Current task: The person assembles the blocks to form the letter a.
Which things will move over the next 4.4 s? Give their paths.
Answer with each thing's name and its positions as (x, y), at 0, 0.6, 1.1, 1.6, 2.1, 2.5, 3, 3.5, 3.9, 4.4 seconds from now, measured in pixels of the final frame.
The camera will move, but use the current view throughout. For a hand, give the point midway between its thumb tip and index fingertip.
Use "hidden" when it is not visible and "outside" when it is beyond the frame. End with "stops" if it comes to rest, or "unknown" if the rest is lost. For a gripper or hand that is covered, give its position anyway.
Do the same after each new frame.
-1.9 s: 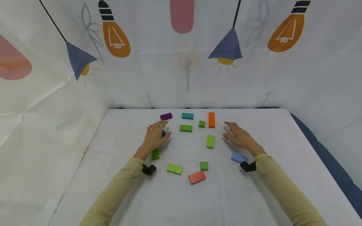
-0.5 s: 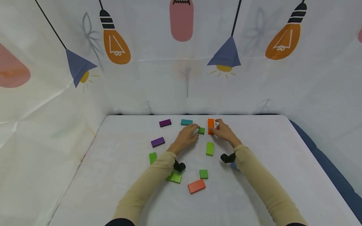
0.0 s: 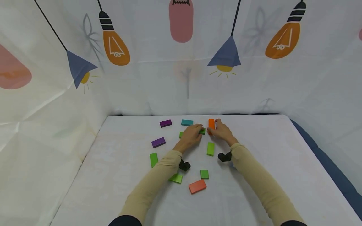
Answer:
long orange block: (212, 126) (212, 127) (213, 127) (213, 127) (212, 127) (212, 128) (211, 128) (208, 129) (206, 131) (204, 132)
small green square block: (203, 131) (203, 132) (204, 135) (203, 136) (204, 140) (202, 141) (202, 142) (202, 144) (202, 146) (202, 147)
left hand: (204, 133) (204, 134) (206, 136) (204, 137) (206, 141) (204, 142) (203, 143) (203, 145) (203, 147) (203, 149)
right hand: (214, 125) (214, 125) (215, 125) (215, 126) (214, 124) (213, 125) (212, 126) (209, 127) (207, 128) (205, 129)

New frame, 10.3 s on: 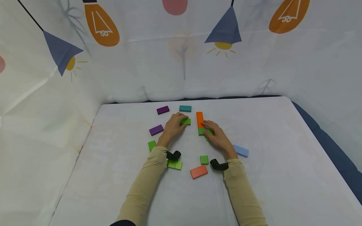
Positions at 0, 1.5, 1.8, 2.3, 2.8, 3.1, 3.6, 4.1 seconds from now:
green rectangular block: (185, 122) (186, 124) (187, 124) (188, 126) (188, 127) (188, 128) stops
left hand: (188, 122) (189, 123) (190, 123) (190, 125) (190, 126) (191, 127) stops

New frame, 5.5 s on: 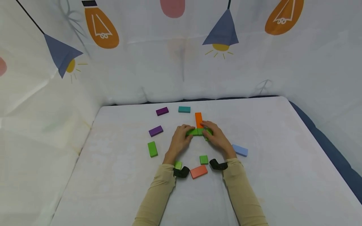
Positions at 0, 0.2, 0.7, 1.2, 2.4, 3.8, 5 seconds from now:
left hand: (194, 132) (194, 133) (195, 133) (196, 133) (165, 123) (158, 129) (158, 130)

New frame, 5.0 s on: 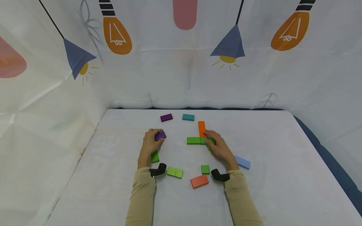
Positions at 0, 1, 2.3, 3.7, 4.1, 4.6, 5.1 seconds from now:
violet rectangular block: (160, 136) (163, 136) (173, 137) (179, 140) stops
left hand: (163, 135) (166, 134) (177, 136) (183, 140) stops

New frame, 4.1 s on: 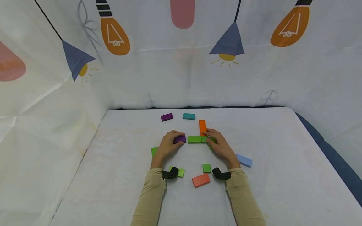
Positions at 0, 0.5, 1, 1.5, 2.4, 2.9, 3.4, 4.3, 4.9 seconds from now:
left hand: (184, 140) (185, 140) (186, 140) (186, 140) (186, 140) (186, 140) (186, 140) (184, 133) (185, 124)

